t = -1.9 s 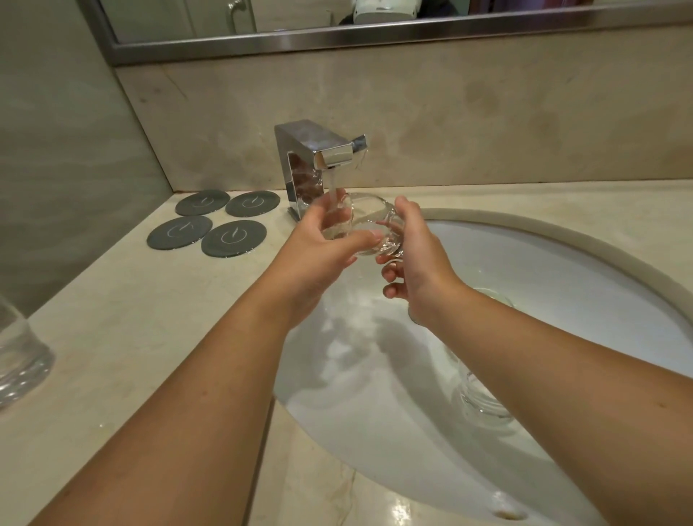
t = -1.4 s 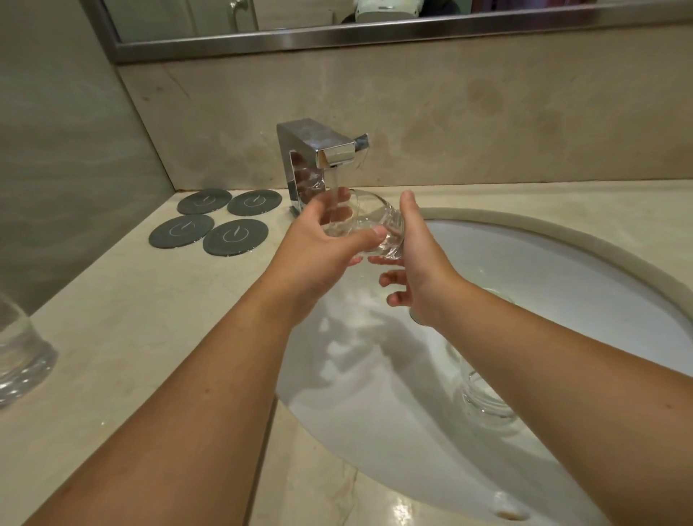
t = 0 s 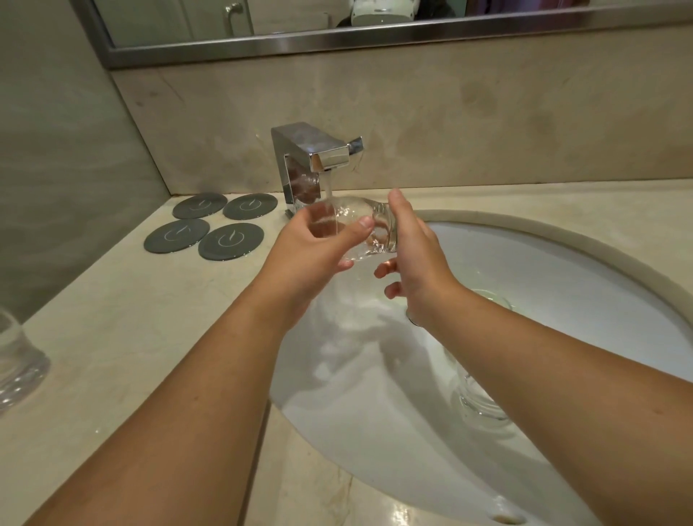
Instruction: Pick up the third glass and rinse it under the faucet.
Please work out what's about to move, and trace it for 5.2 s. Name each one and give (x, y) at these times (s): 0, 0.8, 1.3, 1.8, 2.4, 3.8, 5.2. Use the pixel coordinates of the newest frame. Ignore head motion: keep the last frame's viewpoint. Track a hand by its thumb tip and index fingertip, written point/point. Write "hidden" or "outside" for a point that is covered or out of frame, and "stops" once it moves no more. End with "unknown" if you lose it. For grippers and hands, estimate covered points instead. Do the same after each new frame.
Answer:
left hand: (373, 218)/(345, 207) (370, 219)/(347, 205) (372, 203)/(347, 211) (375, 241)/(350, 204) (374, 237)/(346, 207) (369, 212)/(343, 212) (345, 215)/(335, 213)
right hand: (393, 190)/(373, 217) (393, 194)/(366, 224) (388, 207)/(373, 222) (390, 205)/(363, 240) (392, 203)/(363, 241) (388, 205)/(365, 231) (372, 204)/(380, 216)

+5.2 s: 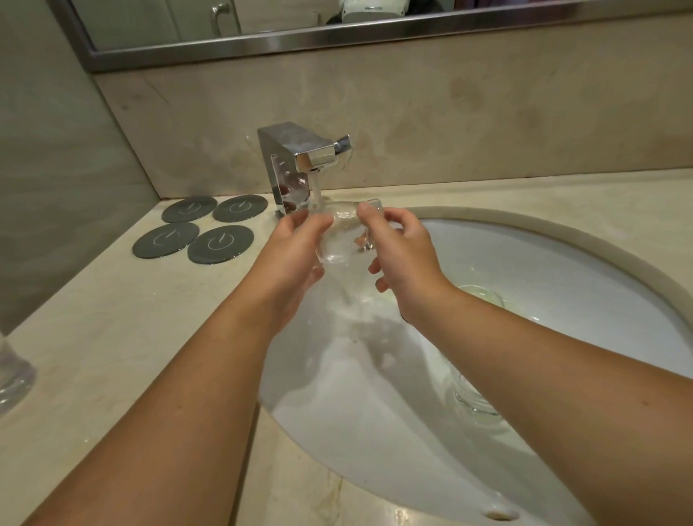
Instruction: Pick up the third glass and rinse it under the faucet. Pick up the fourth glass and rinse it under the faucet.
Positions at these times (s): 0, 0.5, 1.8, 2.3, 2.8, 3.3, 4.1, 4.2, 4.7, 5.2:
clear drinking glass: (346, 230) (340, 227) (370, 245) (389, 230) (411, 307) (418, 333) (416, 349) stops
clear drinking glass: (9, 375) (9, 375) (9, 375) (9, 375) (9, 375) (9, 375) (9, 375) (9, 375) (2, 363) outside
left hand: (333, 215)/(325, 213) (314, 211)/(331, 222) (352, 220)/(353, 239) (410, 239)/(372, 205) (424, 323)/(411, 262) (430, 350)/(421, 279) (423, 315)/(402, 254) (383, 313)/(363, 246) (5, 356)/outside outside
right hand: (361, 203)/(370, 214) (345, 202)/(365, 198) (371, 192)/(402, 190) (425, 187)/(422, 217) (490, 189)/(481, 204) (471, 194)/(463, 213) (435, 199)/(418, 195) (407, 207)/(392, 194) (31, 361)/(100, 282) (105, 378)/(122, 321)

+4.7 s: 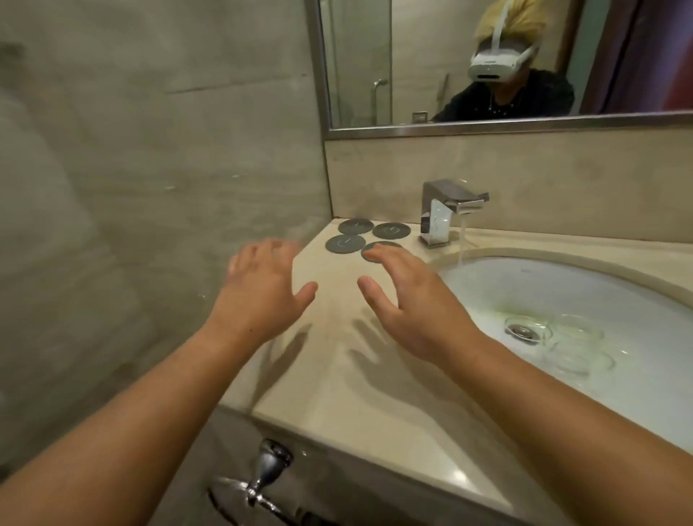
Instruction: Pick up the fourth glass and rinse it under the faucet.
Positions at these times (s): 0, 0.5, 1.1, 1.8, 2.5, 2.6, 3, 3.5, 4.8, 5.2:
clear drinking glass: (269, 290) (272, 285) (398, 248) (454, 260) (457, 255) (457, 255) (459, 253) (463, 254) (464, 249) (462, 246)
left hand: (314, 282)/(294, 245) (291, 284)/(256, 244) (417, 236)/(378, 225) (464, 254)/(445, 243) (464, 268)/(445, 236) (469, 268)/(446, 236) (480, 251)/(451, 236) (486, 260)/(455, 227) (482, 247)/(456, 221) (478, 236)/(460, 223)
right hand: (363, 278)/(365, 255) (365, 299)/(367, 277) (427, 251)/(429, 264) (449, 248)/(455, 249) (453, 250)/(468, 240) (456, 247)/(466, 244) (486, 231)/(460, 255) (487, 229)/(482, 243) (488, 231)/(482, 238) (481, 231)/(481, 229)

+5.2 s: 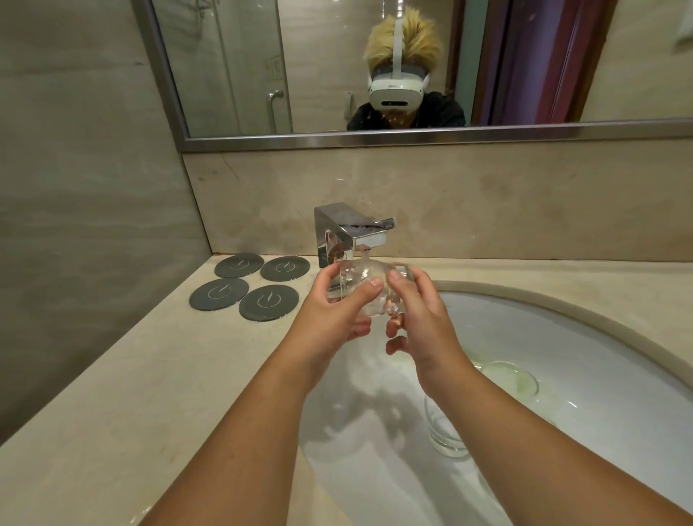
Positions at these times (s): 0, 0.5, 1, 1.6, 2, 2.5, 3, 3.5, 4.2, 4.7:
left hand: (383, 281)/(362, 260) (385, 280)/(366, 264) (390, 282)/(366, 261) (388, 285)/(364, 263) (400, 290)/(366, 259) (389, 275)/(361, 264) (393, 281)/(366, 266) (398, 280)/(364, 263) (384, 281)/(356, 267) (390, 287)/(362, 264)
right hand: (388, 271)/(388, 266) (398, 263)/(388, 260) (411, 257)/(392, 271) (429, 256)/(390, 287) (420, 259)/(390, 286) (412, 257)/(389, 288) (417, 258)/(385, 277) (420, 254)/(388, 278) (416, 255)/(387, 280) (424, 254)/(388, 292)

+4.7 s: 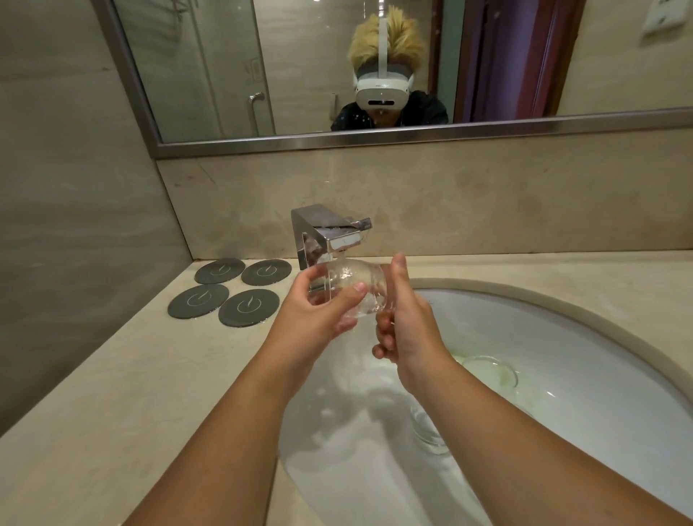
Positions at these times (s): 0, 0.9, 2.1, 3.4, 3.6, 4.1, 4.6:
clear drinking glass: (355, 286) (358, 298) (368, 294) stops
left hand: (365, 288)/(339, 266) (378, 299)/(339, 269) (392, 296)/(356, 276) (388, 307)/(361, 271) (384, 293)/(356, 277) (389, 294)/(355, 273) (380, 318)/(358, 269)
right hand: (399, 253)/(367, 292) (384, 284)/(353, 323) (401, 272)/(364, 300) (402, 272)/(373, 295) (401, 271)/(371, 291) (398, 273)/(375, 293) (399, 272)/(370, 297)

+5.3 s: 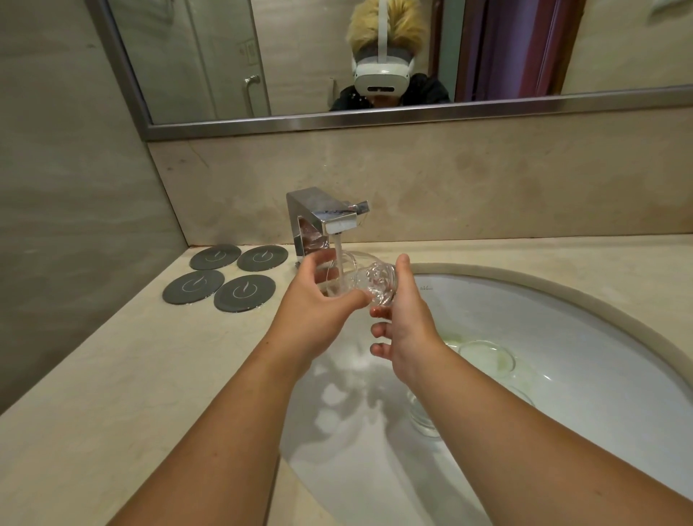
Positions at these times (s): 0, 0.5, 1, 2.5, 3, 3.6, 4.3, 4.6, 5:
left hand: (372, 295)/(342, 252) (377, 277)/(345, 262) (385, 283)/(346, 256) (377, 303)/(352, 259) (374, 299)/(347, 258) (379, 280)/(342, 264) (380, 277)/(346, 265) (378, 296)/(349, 255) (381, 274)/(344, 265)
right hand: (403, 253)/(369, 282) (393, 261)/(371, 273) (399, 258)/(371, 279) (393, 261)/(368, 291) (397, 254)/(363, 284) (385, 267)/(363, 281) (388, 266)/(361, 283) (396, 255)/(364, 289) (389, 267)/(365, 280)

